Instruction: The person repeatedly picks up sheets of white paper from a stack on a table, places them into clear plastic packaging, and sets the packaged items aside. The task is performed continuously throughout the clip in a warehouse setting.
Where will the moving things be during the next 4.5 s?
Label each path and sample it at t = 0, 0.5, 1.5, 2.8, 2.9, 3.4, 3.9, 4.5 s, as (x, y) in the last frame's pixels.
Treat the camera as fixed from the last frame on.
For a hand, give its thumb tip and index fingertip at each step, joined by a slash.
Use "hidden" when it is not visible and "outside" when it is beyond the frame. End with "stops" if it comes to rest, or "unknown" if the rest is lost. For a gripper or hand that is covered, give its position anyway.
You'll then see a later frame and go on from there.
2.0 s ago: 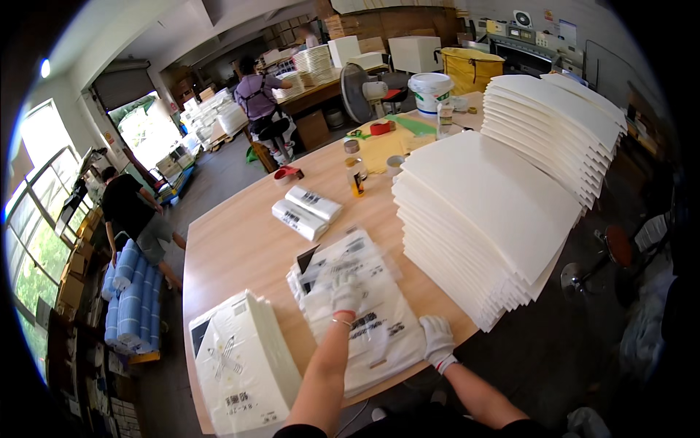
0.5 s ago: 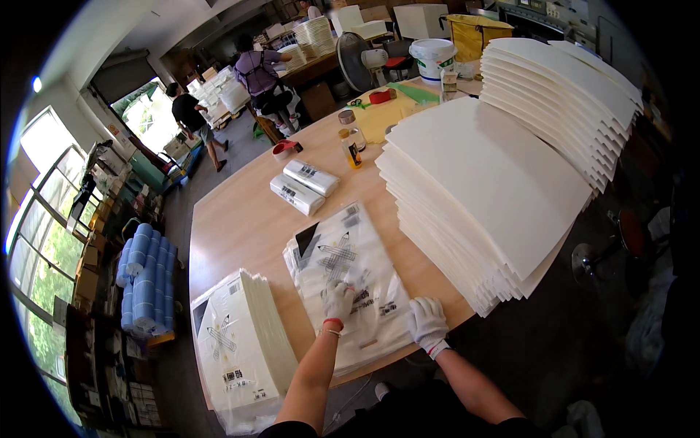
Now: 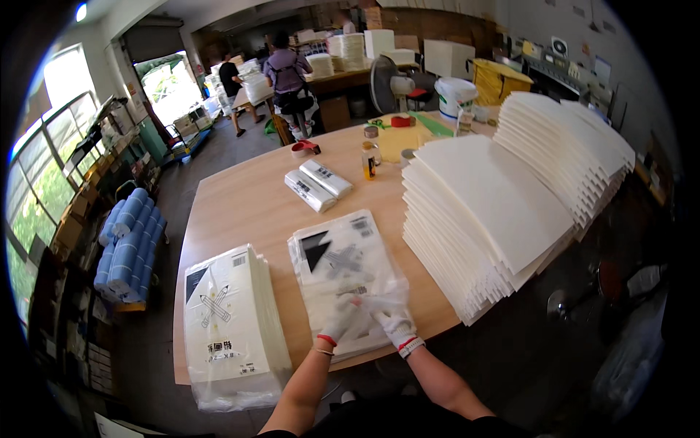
clear printed plastic bag: (352, 279) (345, 298) (346, 307) (349, 287) (347, 291) (366, 350) (355, 336) (224, 320)
bundle of white paper sheets: (498, 197) (498, 197) (474, 301) (377, 339) (373, 342) (368, 352) (356, 335) (223, 322)
left hand: (351, 301)/(353, 300) (367, 287)/(366, 269) (431, 346)/(445, 332) (346, 336)/(342, 327) (330, 337)/(325, 331) (345, 413)/(344, 410) (331, 397)/(331, 396) (208, 396)/(208, 389)
right hand: (377, 316)/(384, 308) (357, 312)/(356, 304) (484, 374)/(484, 361) (413, 319)/(418, 306) (411, 326)/(416, 310) (426, 393)/(426, 377) (417, 363)/(410, 358) (281, 382)/(280, 376)

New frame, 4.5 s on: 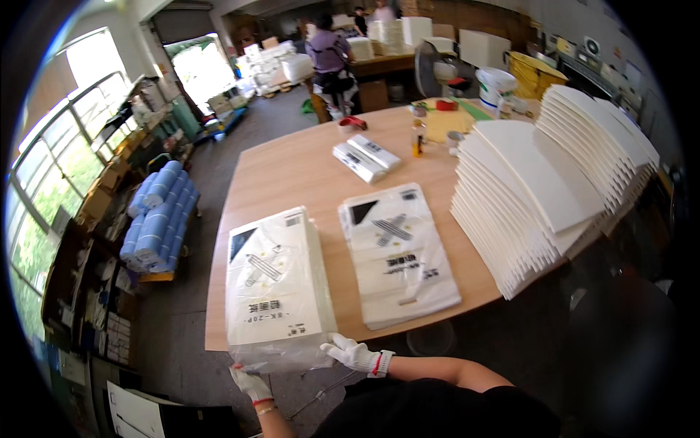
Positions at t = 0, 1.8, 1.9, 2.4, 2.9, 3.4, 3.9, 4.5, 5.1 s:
clear printed plastic bag: (398, 252) (401, 243) (402, 242) (409, 242) (409, 251) (409, 251) (397, 249) (396, 249) (415, 306)
bundle of white paper sheets: (538, 173) (538, 173) (538, 173) (538, 173) (546, 161) (519, 262) (458, 288) (417, 298) (415, 309)
left hand: (244, 359)/(244, 353) (396, 259)/(396, 262) (391, 255)/(391, 259) (424, 255)/(419, 237) (480, 286)/(482, 266) (477, 319)/(483, 291) (412, 266)/(398, 240) (405, 291)/(404, 274) (381, 377)/(380, 377)
right hand: (327, 344)/(325, 338) (431, 275)/(436, 272) (438, 278)/(444, 273) (427, 286)/(425, 275) (563, 208)/(566, 200) (563, 289)/(550, 285) (481, 333)/(481, 322) (454, 273)/(458, 259) (460, 362)/(462, 342)

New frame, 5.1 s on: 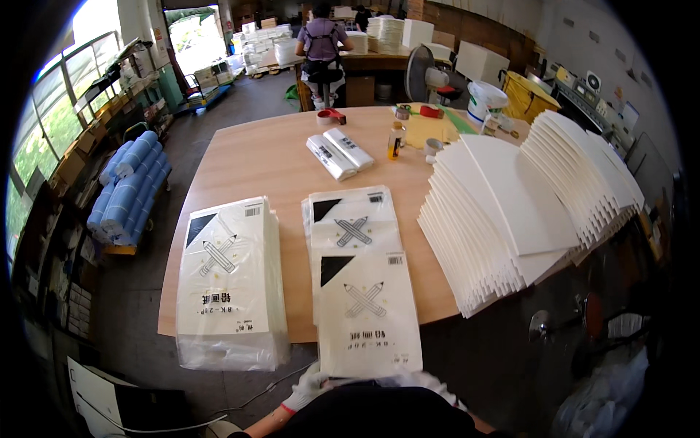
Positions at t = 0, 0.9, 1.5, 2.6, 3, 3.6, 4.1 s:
clear printed plastic bag: (369, 313) (216, 268) (222, 272) stops
bundle of white paper sheets: (369, 315) (216, 267) (222, 272) stops
clear printed plastic bag: (354, 241) (354, 241) (355, 255) (361, 247) (362, 258) (351, 264) (351, 264)
bundle of white paper sheets: (518, 195) (518, 195) (518, 195) (518, 195) (518, 195) (505, 231) (474, 260)
left hand: (329, 381)/(327, 380) (177, 344)/(178, 331) (360, 329)/(359, 322) (365, 250)/(363, 250) (374, 275)/(369, 254) (452, 300)/(467, 289) (428, 344)/(422, 298)
right hand: (410, 374)/(414, 354) (267, 343)/(265, 346) (387, 351)/(383, 348) (361, 278)/(369, 269) (474, 292)/(475, 279) (482, 301)/(487, 290) (479, 319)/(469, 303)

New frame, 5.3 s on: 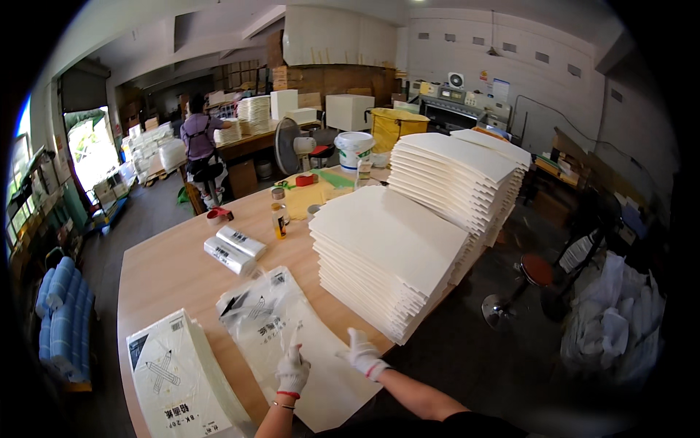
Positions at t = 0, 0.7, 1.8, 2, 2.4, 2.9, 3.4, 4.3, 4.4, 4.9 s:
clear printed plastic bag: (273, 325) (299, 376) (168, 380) stops
bundle of white paper sheets: (312, 367) (310, 391) (169, 380) stops
clear printed plastic bag: hidden (263, 329) (263, 329) (263, 329) (272, 337) (278, 333) (273, 329) (281, 331) stops
bundle of white paper sheets: (399, 230) (399, 230) (399, 230) (399, 230) (399, 230) (399, 230) (399, 230) (398, 229) (393, 230) (397, 321)
left hand: (308, 363)/(305, 349) (289, 436)/(288, 430) outside outside (313, 390)/(311, 385) (301, 380)/(301, 381) (274, 344)/(271, 343) (326, 358)/(320, 346) (350, 362)/(347, 351) (358, 380)/(361, 356)
right hand: (336, 347)/(346, 331) (369, 404)/(367, 378) (234, 430)/(233, 431) (248, 436)/(243, 434) (350, 397)/(346, 397) (321, 380)/(317, 383) (312, 360)/(314, 347) (424, 285)/(424, 263) (423, 272)/(422, 259) (446, 322)/(439, 314)

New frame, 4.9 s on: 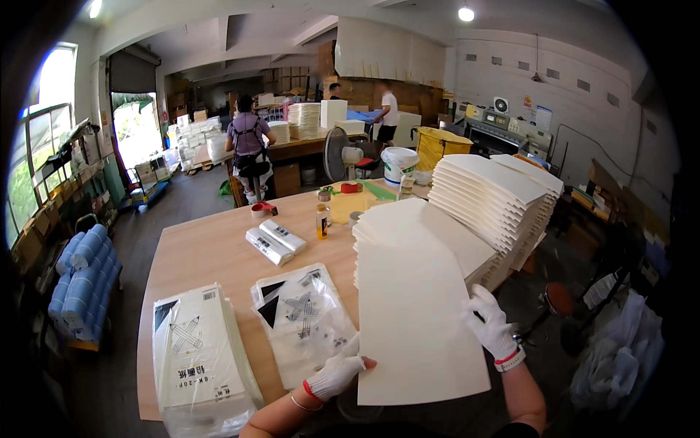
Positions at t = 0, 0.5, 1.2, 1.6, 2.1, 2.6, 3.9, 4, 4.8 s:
clear printed plastic bag: (307, 320) (307, 320) (294, 319) (300, 321) (321, 365) (285, 349) (192, 349) stops
bundle of white paper sheets: (418, 323) (400, 324) (327, 360) (331, 377) (323, 367) (286, 349) (192, 349) stops
clear printed plastic bag: hidden hidden hidden hidden (285, 300) (285, 300) (304, 324) (308, 323) (301, 316)
left hand: (375, 363)/(381, 344) (359, 361)/(346, 340) (330, 366)/(329, 351) (287, 368)/(281, 361) (304, 430)/(304, 426) (267, 405)/(269, 409) (318, 374)/(317, 373) (321, 368)/(319, 367) (318, 323)/(311, 320)
right hand: (462, 323)/(456, 316) (398, 361)/(403, 349) (348, 339)/(357, 328) (358, 351)/(358, 330) (383, 396)/(380, 381) (330, 378)/(317, 373) (354, 385)/(350, 388) (338, 370)/(335, 375) (321, 359)/(325, 352)

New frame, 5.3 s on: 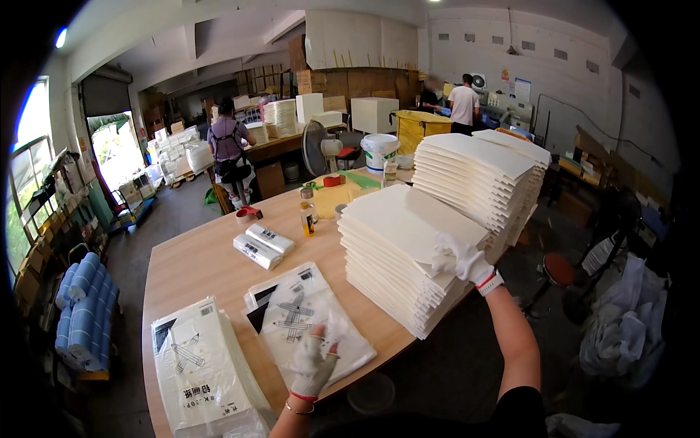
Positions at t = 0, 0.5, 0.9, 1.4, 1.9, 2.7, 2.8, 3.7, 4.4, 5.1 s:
clear printed plastic bag: (305, 326) (305, 326) (305, 326) (297, 327) (303, 320) (326, 372) (330, 376) (258, 352) (198, 366) (198, 366)
bundle of white paper sheets: (418, 224) (409, 310) (405, 310) (380, 346) (341, 359) (333, 382) (332, 380) (258, 352) (198, 366) (198, 366)
left hand: (335, 347)/(324, 328) (374, 360)/(379, 347) (397, 397)/(382, 360) (326, 334)/(323, 323) (346, 361)/(344, 348) (321, 429)/(315, 426) (326, 434)/(319, 430) (249, 424)/(251, 425) (318, 416)/(317, 414) (329, 364)/(327, 366)
right hand: (436, 265)/(436, 244) (443, 364)/(430, 350) (407, 359)/(406, 345) (406, 385)/(410, 369) (361, 341)/(372, 325) (388, 395)/(394, 394) (394, 403)/(399, 402) (317, 379)/(305, 375) (336, 406)/(333, 409) (338, 362)/(335, 362)

